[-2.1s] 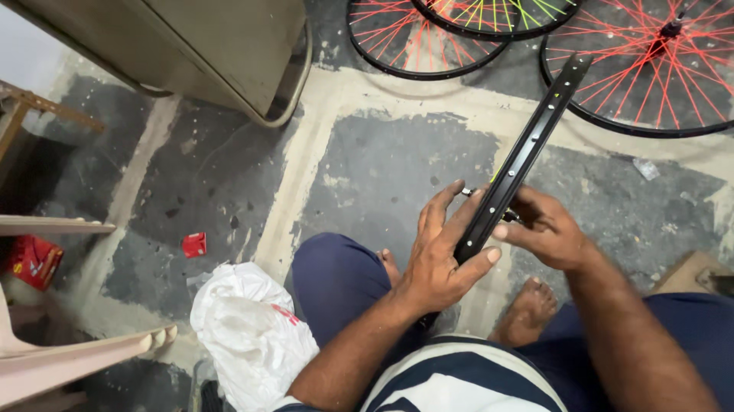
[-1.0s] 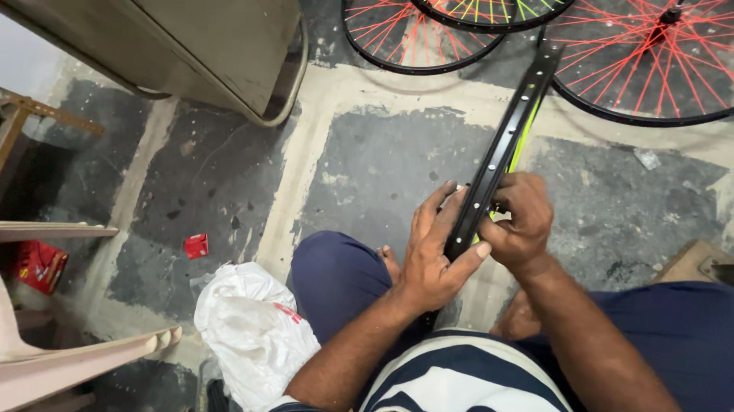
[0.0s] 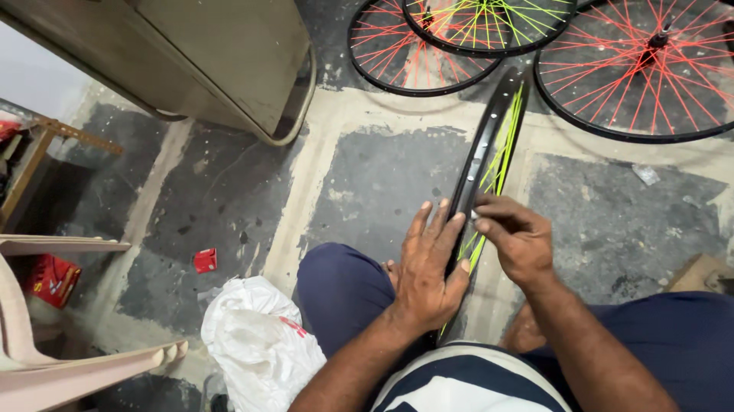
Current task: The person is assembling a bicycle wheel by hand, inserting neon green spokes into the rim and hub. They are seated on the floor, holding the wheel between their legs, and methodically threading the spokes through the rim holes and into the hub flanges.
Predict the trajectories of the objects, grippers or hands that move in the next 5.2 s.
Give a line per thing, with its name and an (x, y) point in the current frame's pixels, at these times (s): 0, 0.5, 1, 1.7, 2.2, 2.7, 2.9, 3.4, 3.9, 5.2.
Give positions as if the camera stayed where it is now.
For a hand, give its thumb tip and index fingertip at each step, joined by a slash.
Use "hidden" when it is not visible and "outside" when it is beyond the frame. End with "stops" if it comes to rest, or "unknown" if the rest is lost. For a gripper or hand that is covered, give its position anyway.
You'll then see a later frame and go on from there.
small silver spoke wrench: (476, 214) (474, 241) hidden hidden hidden hidden hidden hidden hidden hidden
left hand: (462, 265)/(457, 215) (465, 269)/(459, 231) (465, 263)/(458, 229) (465, 261)/(456, 225) (463, 259)/(448, 224) (469, 264)/(426, 212) (469, 263)/(421, 211) (473, 269)/(430, 214) (471, 268)/(425, 212) (479, 277)/(433, 219)
right hand: (478, 225)/(479, 212) (477, 244)/(478, 229) (484, 222)/(471, 212) (476, 243)/(471, 212) (475, 245)/(472, 219) (459, 237)/(464, 204) (476, 249)/(478, 227) (459, 236)/(462, 205) (467, 255)/(464, 222) (491, 247)/(467, 228)

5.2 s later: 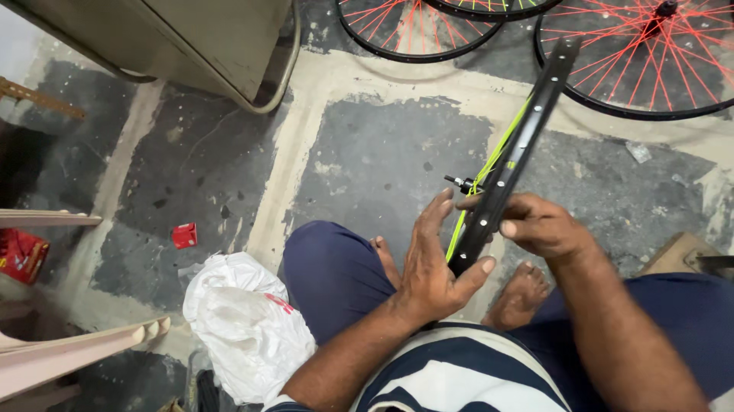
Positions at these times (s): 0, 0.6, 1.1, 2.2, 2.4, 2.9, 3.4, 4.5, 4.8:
small silver spoke wrench: hidden hidden (506, 233) (514, 208) (515, 204) (517, 217) hidden hidden hidden
left hand: (489, 264)/(443, 203) (466, 211)/(492, 204) (466, 216)/(495, 210) (500, 232)/(483, 154) (482, 264)/(469, 198) (488, 271)/(477, 201) (482, 259)/(438, 185) (494, 265)/(444, 186) (494, 262)/(452, 187)
right hand: (500, 232)/(474, 212) (483, 231)/(493, 212) (473, 219)/(490, 211) (495, 230)/(488, 215) (520, 220)/(525, 205) (491, 204)/(501, 197) (480, 224)/(487, 186) (498, 237)/(507, 212) (481, 206)/(495, 187)

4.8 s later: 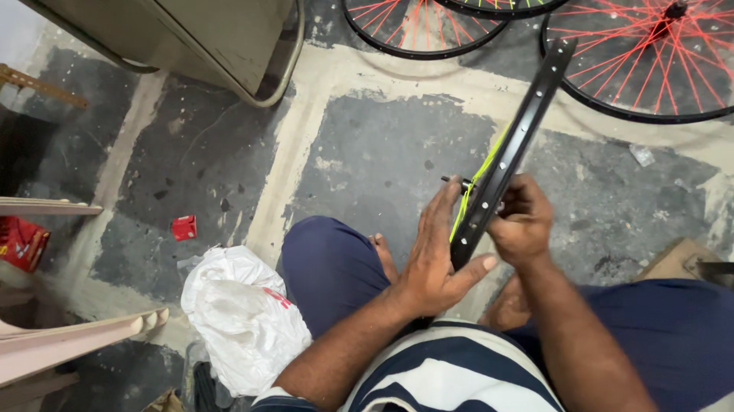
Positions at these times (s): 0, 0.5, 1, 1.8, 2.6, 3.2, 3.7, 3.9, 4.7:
left hand: (491, 263)/(449, 187) (491, 267)/(449, 192) (516, 188)/(492, 106) (487, 265)/(468, 193) (482, 265)/(462, 194) (513, 181)/(486, 101) (475, 259)/(464, 183) (484, 262)/(470, 185) (487, 261)/(464, 187)
right hand: (479, 206)/(493, 187) (497, 225)/(470, 196) (496, 193)/(487, 181) (485, 212)/(494, 200) (502, 223)/(474, 202) (491, 196)/(492, 186) (492, 218)/(493, 204) (497, 201)/(483, 185) (478, 229)/(489, 212)

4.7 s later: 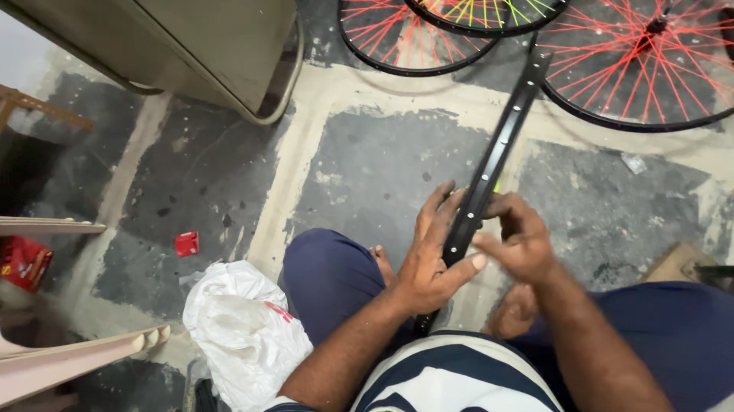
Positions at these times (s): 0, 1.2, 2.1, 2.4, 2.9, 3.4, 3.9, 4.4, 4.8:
black bicycle wheel with neon green spokes: (479, 195) (478, 195) (491, 197) (495, 202) (495, 201) (492, 208) (491, 193) (512, 205) (515, 202)
left hand: (482, 263)/(458, 192) (474, 236)/(459, 164) (491, 263)/(473, 192) (493, 269)/(476, 198) (491, 268)/(475, 201) (488, 275)/(472, 206) (520, 199)/(509, 127) (497, 272)/(496, 201) (499, 274)/(487, 201)
right hand: (473, 234)/(483, 217) (508, 230)/(510, 214) (483, 228)/(488, 211) (504, 228)/(477, 207) (473, 232)/(460, 215) (496, 234)/(471, 215) (501, 204)/(493, 198) (518, 204)/(502, 189) (509, 238)/(497, 194)

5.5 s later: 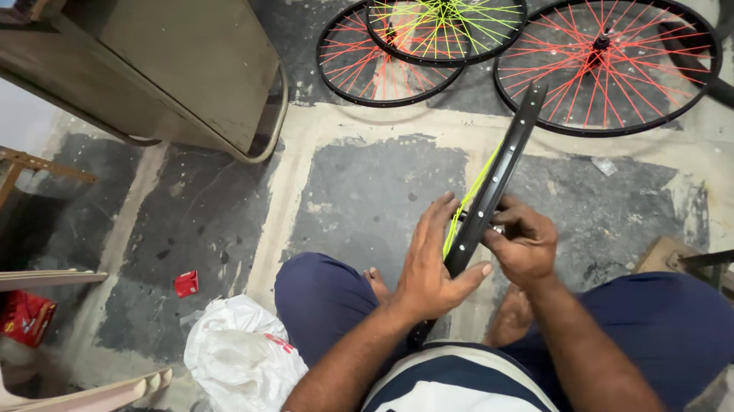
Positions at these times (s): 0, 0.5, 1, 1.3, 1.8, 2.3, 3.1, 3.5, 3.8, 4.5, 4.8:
black bicycle wheel with neon green spokes: (479, 215) (491, 183) (464, 208) (481, 222) (486, 234) (488, 244) (479, 221) (473, 223) (477, 209) (456, 212) (455, 213)
small silver spoke wrench: (497, 230) (585, 221) (700, 209) (659, 201) (634, 267) (529, 280) (487, 206) (493, 221) (459, 247) (442, 230) (451, 232)
left hand: (487, 268)/(451, 199) (479, 153)/(478, 108) (468, 144)/(451, 89) (485, 194)/(483, 141) (473, 267)/(449, 219) (484, 340)/(455, 285) (473, 293)/(441, 241) (458, 282)/(452, 224) (451, 200)/(429, 157) (441, 148)/(457, 166) (450, 152)/(448, 154)
right hand: (486, 238)/(493, 227) (688, 201)/(718, 208) (676, 220)/(701, 222) (636, 212)/(667, 213) (621, 288)/(647, 278) (515, 294)/(531, 286) (488, 218)/(491, 213) (491, 233)/(502, 221) (461, 258)/(463, 246) (443, 244)/(449, 231) (446, 243)/(438, 238)

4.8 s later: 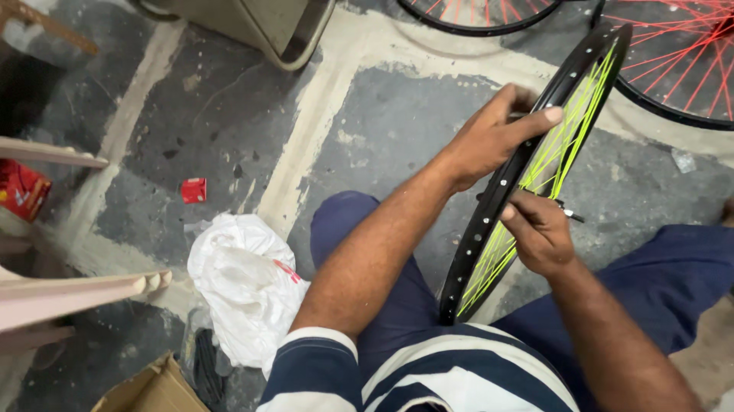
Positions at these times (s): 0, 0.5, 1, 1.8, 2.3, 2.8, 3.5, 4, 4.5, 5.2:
small silver spoke wrench: (512, 201) (501, 224) (507, 211) (496, 225) (506, 233) hidden hidden (518, 222) (511, 237) (514, 239)
left hand: (555, 111)/(538, 109) (565, 124)/(565, 94) (563, 121)/(563, 90) (552, 133)/(552, 112) (575, 136)/(572, 108) (588, 133)/(583, 106) (592, 131)/(588, 96) (579, 113)/(582, 106) (578, 108)/(592, 113) (578, 110)/(592, 108)
right hand: (502, 212)/(495, 204) (474, 210)/(500, 214) (502, 230)/(488, 206) (491, 244)/(486, 225) (509, 247)/(509, 225) (500, 229)/(511, 215) (508, 244)/(498, 224) (513, 228)/(506, 208) (479, 220)/(510, 220) (491, 222)/(513, 221)

